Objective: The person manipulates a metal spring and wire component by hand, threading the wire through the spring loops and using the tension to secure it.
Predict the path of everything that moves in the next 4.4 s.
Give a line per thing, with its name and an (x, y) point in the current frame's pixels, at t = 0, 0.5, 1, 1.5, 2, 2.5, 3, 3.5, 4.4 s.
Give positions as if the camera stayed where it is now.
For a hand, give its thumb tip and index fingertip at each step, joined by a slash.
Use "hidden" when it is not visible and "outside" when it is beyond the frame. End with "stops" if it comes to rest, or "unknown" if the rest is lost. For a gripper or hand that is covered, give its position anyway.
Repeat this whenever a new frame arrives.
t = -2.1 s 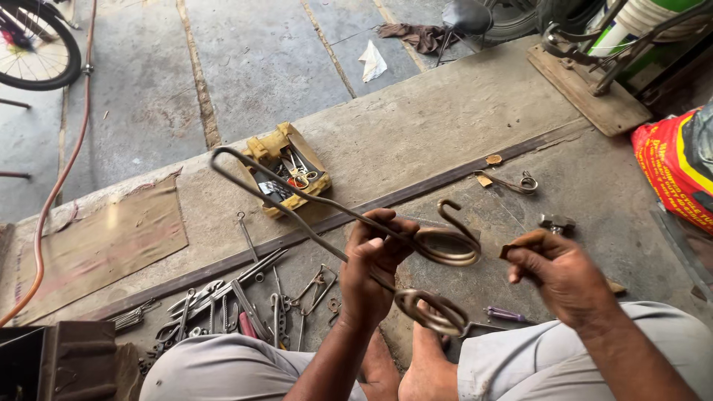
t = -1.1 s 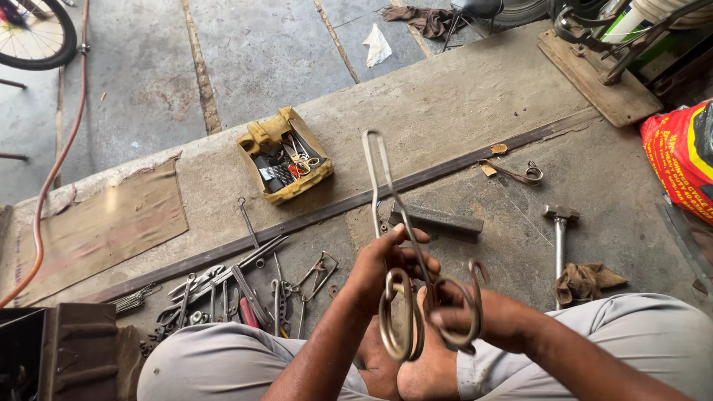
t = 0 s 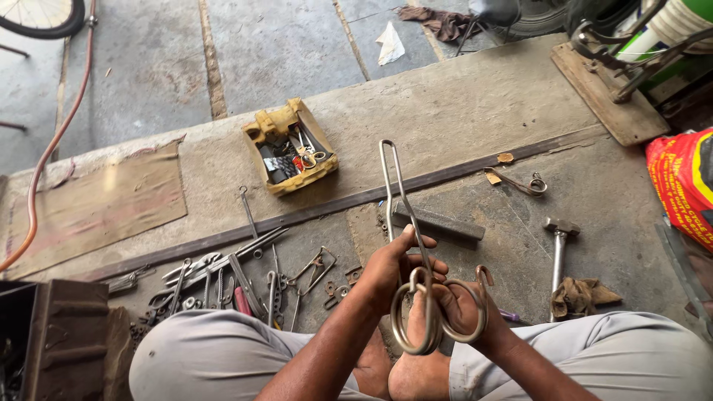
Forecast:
double-coil metal wire spring: (418, 254) (405, 249) (406, 248) (411, 245) (401, 252) (408, 248) (399, 251) (374, 277) (370, 257)
small folded piece of sandpaper: hidden (460, 301) (466, 277) (476, 276) (487, 276) (490, 264) (498, 249) (412, 261) (420, 263)
left hand: (405, 227)/(430, 244) (381, 215)/(422, 224) (396, 227)/(428, 234) (402, 230)/(427, 229) (390, 230)/(425, 232) (406, 233)/(430, 228) (396, 228)/(414, 221) (379, 264)/(373, 276) (422, 291)/(398, 268)
right hand: (435, 286)/(433, 302) (463, 305)/(462, 311) (451, 281)/(457, 282) (483, 241)/(478, 261) (488, 282)/(487, 271) (477, 264)/(478, 259) (492, 254)/(486, 251) (410, 261)/(410, 262) (425, 264)/(427, 263)

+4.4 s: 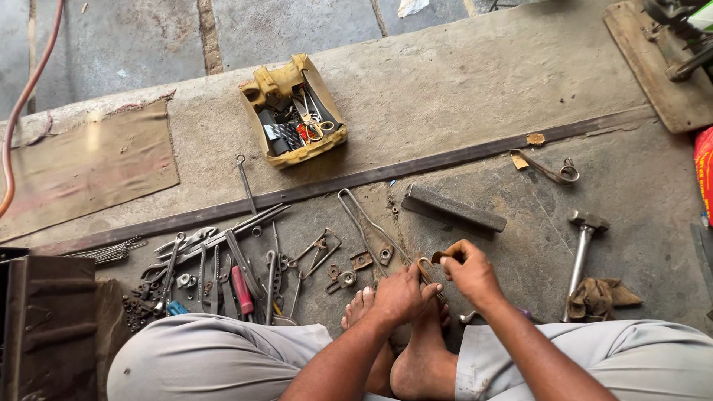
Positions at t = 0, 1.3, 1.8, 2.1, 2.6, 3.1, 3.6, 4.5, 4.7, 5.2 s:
double-coil metal wire spring: (384, 247) (384, 246) (384, 243) (385, 241) (384, 242) (381, 239) (381, 228) (373, 238) (375, 246) (382, 240)
small folded piece of sandpaper: (439, 256) (446, 240) (422, 244) (444, 252) (431, 229) (417, 250) (438, 236) (426, 262) (424, 267) (419, 254)
left hand: (441, 289)/(414, 259) (440, 285)/(414, 269) (436, 284)/(417, 265) (442, 284)/(414, 261) (441, 285)/(413, 261) (427, 280)/(413, 268) (434, 277)/(416, 259) (429, 263)/(403, 258) (439, 291)/(407, 276) (443, 288)/(412, 274)
right hand: (444, 257)/(447, 256) (445, 245)/(446, 244) (426, 245)/(427, 244) (444, 254)/(445, 252) (426, 243)/(427, 239) (420, 253)/(422, 249) (432, 242)/(434, 241) unknown

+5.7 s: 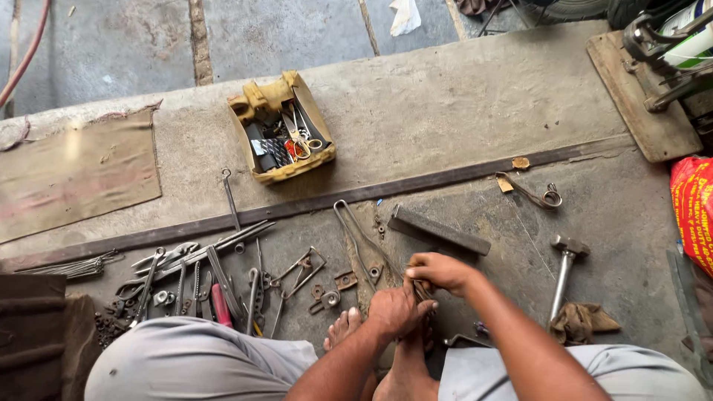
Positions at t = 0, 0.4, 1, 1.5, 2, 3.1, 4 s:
small folded piece of sandpaper: (417, 278) (427, 283) (431, 285) (435, 288) hidden hidden (405, 253)
left hand: (436, 305)/(403, 285) (438, 306)/(405, 280) (439, 314)/(404, 277) (434, 313)/(401, 273) (426, 307)/(401, 273) (427, 307)/(403, 270) (365, 290)/(364, 274)
right hand: (409, 274)/(410, 276) (422, 267)/(422, 269) (422, 267)/(423, 269) (427, 294)/(432, 282) (418, 285)/(425, 291) (420, 285)/(424, 269) (400, 255)/(407, 251)

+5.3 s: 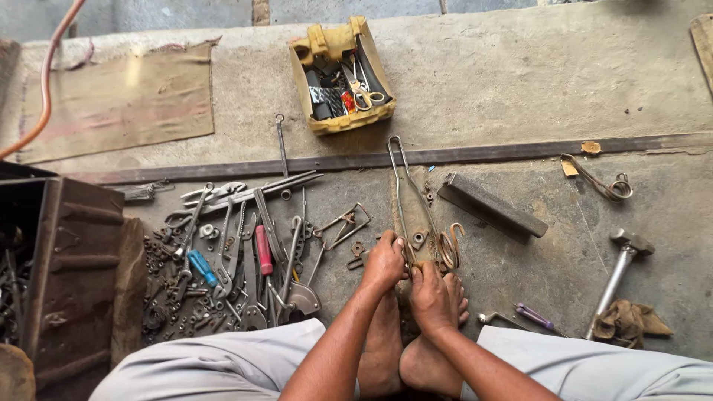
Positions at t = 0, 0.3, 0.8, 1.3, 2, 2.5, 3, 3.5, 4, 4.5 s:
small folded piece of sandpaper: (417, 268) (420, 256) (424, 237) (429, 261) (423, 247) (418, 238) (420, 264) (415, 250) (417, 249) (411, 236)
right hand: (415, 267)/(419, 269) (417, 249)/(417, 256) (421, 236)/(424, 241) (421, 263)/(426, 262) (418, 245)/(418, 250) (420, 232)/(419, 240) (420, 260)/(418, 263) (409, 250)/(412, 250) (409, 245)/(412, 244) (407, 240)/(406, 239)

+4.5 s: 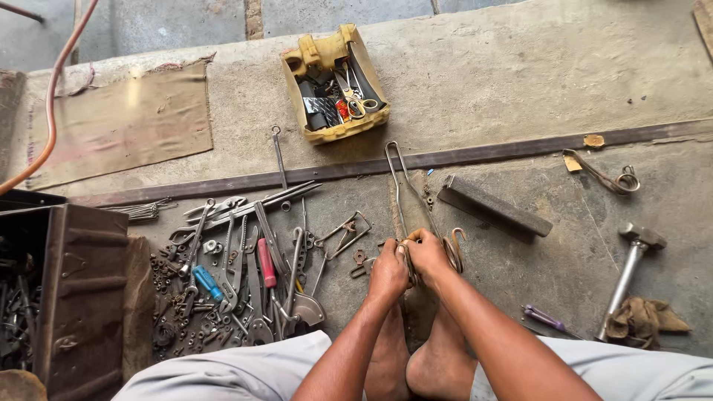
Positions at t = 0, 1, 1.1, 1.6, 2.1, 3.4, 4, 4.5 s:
double-coil metal wire spring: (413, 215) (414, 235) (414, 239) (384, 246) (385, 246) (372, 244) stops
small folded piece of sandpaper: (412, 237) (417, 278) (418, 278) (424, 282) (408, 290) (396, 289) hidden hidden
left hand: (401, 245)/(397, 248) (400, 221)/(401, 223) (399, 215)/(400, 212) (348, 198)/(356, 210) (356, 192)/(358, 214) (332, 204)/(336, 223) (335, 199)/(339, 218) (340, 195)/(345, 214)
right hand: (408, 242)/(408, 241) (420, 282)/(424, 278) (416, 291)/(420, 285) (426, 283)/(426, 279) (410, 295)/(412, 287) (392, 283)/(398, 282) (384, 274)/(389, 269) (385, 266)/(392, 265)

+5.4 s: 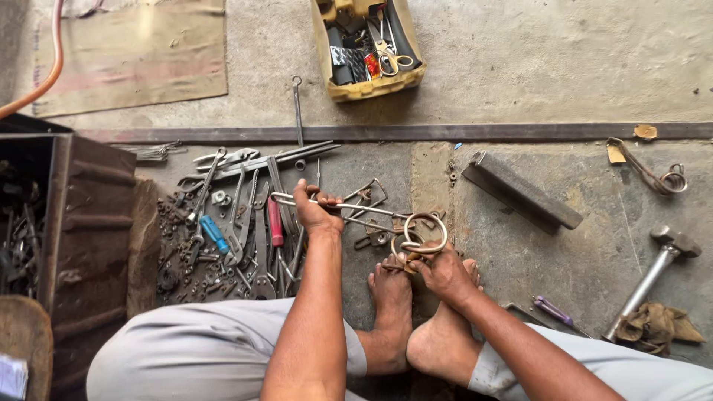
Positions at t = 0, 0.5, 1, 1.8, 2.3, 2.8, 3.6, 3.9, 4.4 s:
double-coil metal wire spring: (370, 218) (374, 214) (382, 208) (379, 207) (375, 207) (379, 200) (348, 215) (327, 198) (247, 192)
small folded piece of sandpaper: (412, 262) (407, 261) (420, 257) (416, 257) (501, 207) hidden hidden (488, 200) (444, 221)
steel rail anvil block: (522, 192) (522, 192) (522, 192) (522, 192) (522, 192) (505, 241) (483, 225) (496, 196) (496, 196)
left hand: (300, 180)/(314, 188) (313, 175)/(318, 182) (320, 170)/(326, 178) (315, 171)/(316, 179) (309, 172)/(316, 177) (291, 168)/(301, 180) (257, 180)/(272, 191) (228, 174)/(254, 184) (104, 167)/(150, 183)
right hand: (414, 263)/(412, 254) (409, 256)/(413, 249) (420, 257)/(421, 252) (414, 256)/(416, 252) (485, 233)/(483, 229) (457, 248)/(458, 240) (506, 174)/(515, 173) (501, 212)/(496, 202) (441, 230)/(450, 215)

